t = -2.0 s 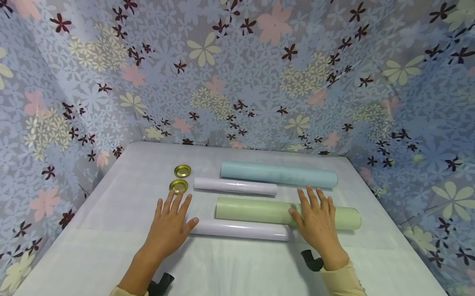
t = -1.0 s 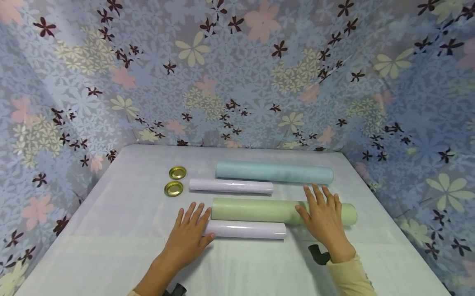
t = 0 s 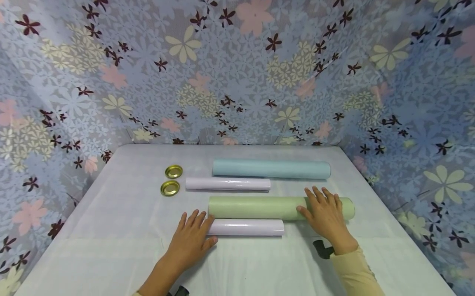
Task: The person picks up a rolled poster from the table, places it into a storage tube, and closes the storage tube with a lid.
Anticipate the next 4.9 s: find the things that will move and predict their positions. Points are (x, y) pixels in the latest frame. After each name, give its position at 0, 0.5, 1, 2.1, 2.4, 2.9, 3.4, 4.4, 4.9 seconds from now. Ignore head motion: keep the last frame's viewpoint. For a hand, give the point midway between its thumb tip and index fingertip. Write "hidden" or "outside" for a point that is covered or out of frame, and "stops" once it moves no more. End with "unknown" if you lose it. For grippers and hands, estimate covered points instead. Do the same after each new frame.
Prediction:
white rolled poster: (232, 228) (232, 228) (234, 226) (236, 225) (236, 225) (233, 227) (233, 227) (226, 227) (220, 226)
light green storage tube: (281, 208) (281, 208) (280, 204) (280, 203) (280, 203) (280, 204) (280, 203) (281, 202) (283, 198)
left hand: (221, 226) (221, 225) (222, 227) (225, 226) (225, 226) (223, 226) (221, 228) (211, 226) (206, 224)
right hand: (307, 198) (304, 204) (301, 203) stops

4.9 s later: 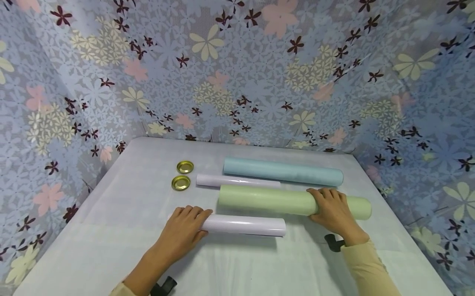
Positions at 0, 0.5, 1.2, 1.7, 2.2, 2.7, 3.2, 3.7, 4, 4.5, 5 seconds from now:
white rolled poster: (229, 224) (220, 216) (204, 207) (193, 201) (184, 197) (176, 194) (175, 188) (177, 184) (182, 183) (191, 184) (202, 184)
light green storage tube: (294, 202) (300, 196) (311, 190) (317, 188) (323, 187) (328, 187) (331, 189) (330, 191) (328, 192) (321, 192) (315, 190)
left hand: (216, 221) (207, 215) (192, 206) (182, 201) (176, 197) (166, 193) (167, 187) (170, 184) (174, 182) (177, 184) (187, 184)
right hand: (314, 202) (319, 198) (329, 193) (335, 190) (341, 189) (346, 189) (349, 191) (349, 193) (348, 194) (341, 193) (335, 191)

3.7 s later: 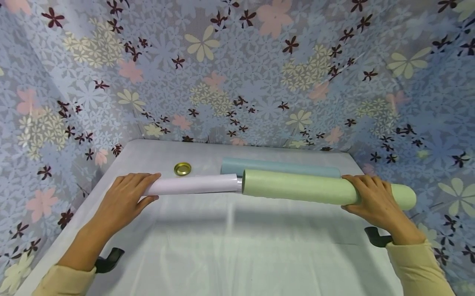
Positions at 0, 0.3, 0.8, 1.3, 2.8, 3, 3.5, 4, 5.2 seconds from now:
white rolled poster: (174, 186) (180, 185) (189, 185) (200, 186) (209, 189) (209, 190) (209, 191) (209, 192) (200, 191)
light green storage tube: (328, 190) (326, 190) (320, 191) (313, 189) (298, 190) (296, 190) (294, 191) (294, 192) (298, 192)
left hand: (167, 186) (171, 185) (175, 186) (185, 186) (212, 190) (214, 190) (217, 191) (218, 192) (187, 188)
right hand: (347, 191) (346, 192) (339, 192) (333, 190) (319, 190) (317, 191) (316, 191) (315, 192) (319, 192)

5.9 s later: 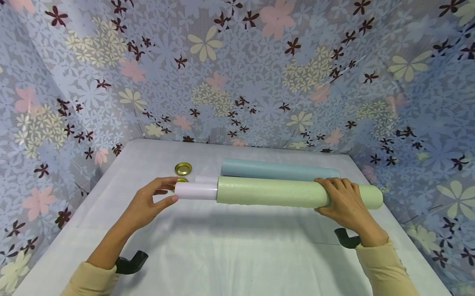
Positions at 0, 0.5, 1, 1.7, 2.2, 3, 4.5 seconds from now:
left hand: (185, 188) (184, 189) (190, 189) (202, 190) (211, 191) (218, 193) (187, 182)

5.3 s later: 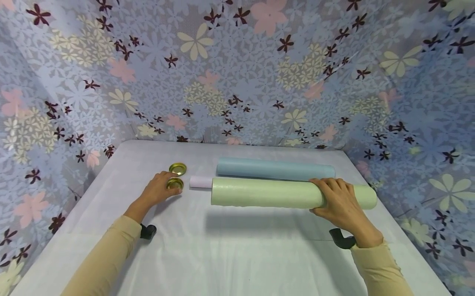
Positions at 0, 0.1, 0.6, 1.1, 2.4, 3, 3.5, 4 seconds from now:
gold metal lid: (174, 184) (175, 185) (175, 185) (175, 185) (168, 186) (166, 187) (169, 191) (175, 194)

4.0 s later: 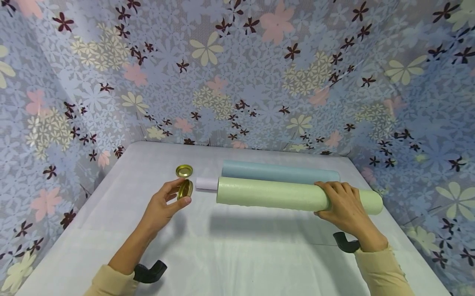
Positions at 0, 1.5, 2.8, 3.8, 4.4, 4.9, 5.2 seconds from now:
light green storage tube: (299, 197) (295, 197) (295, 196) (292, 198) (289, 212) (282, 228) (277, 239)
gold metal lid: (185, 191) (212, 192) (213, 191) (207, 192) hidden hidden hidden
left hand: (195, 188) (219, 189) (220, 187) (213, 187) (223, 208) (219, 225) (217, 235)
right hand: (320, 198) (318, 199) (317, 198) (315, 199) (312, 212) (305, 227) (300, 239)

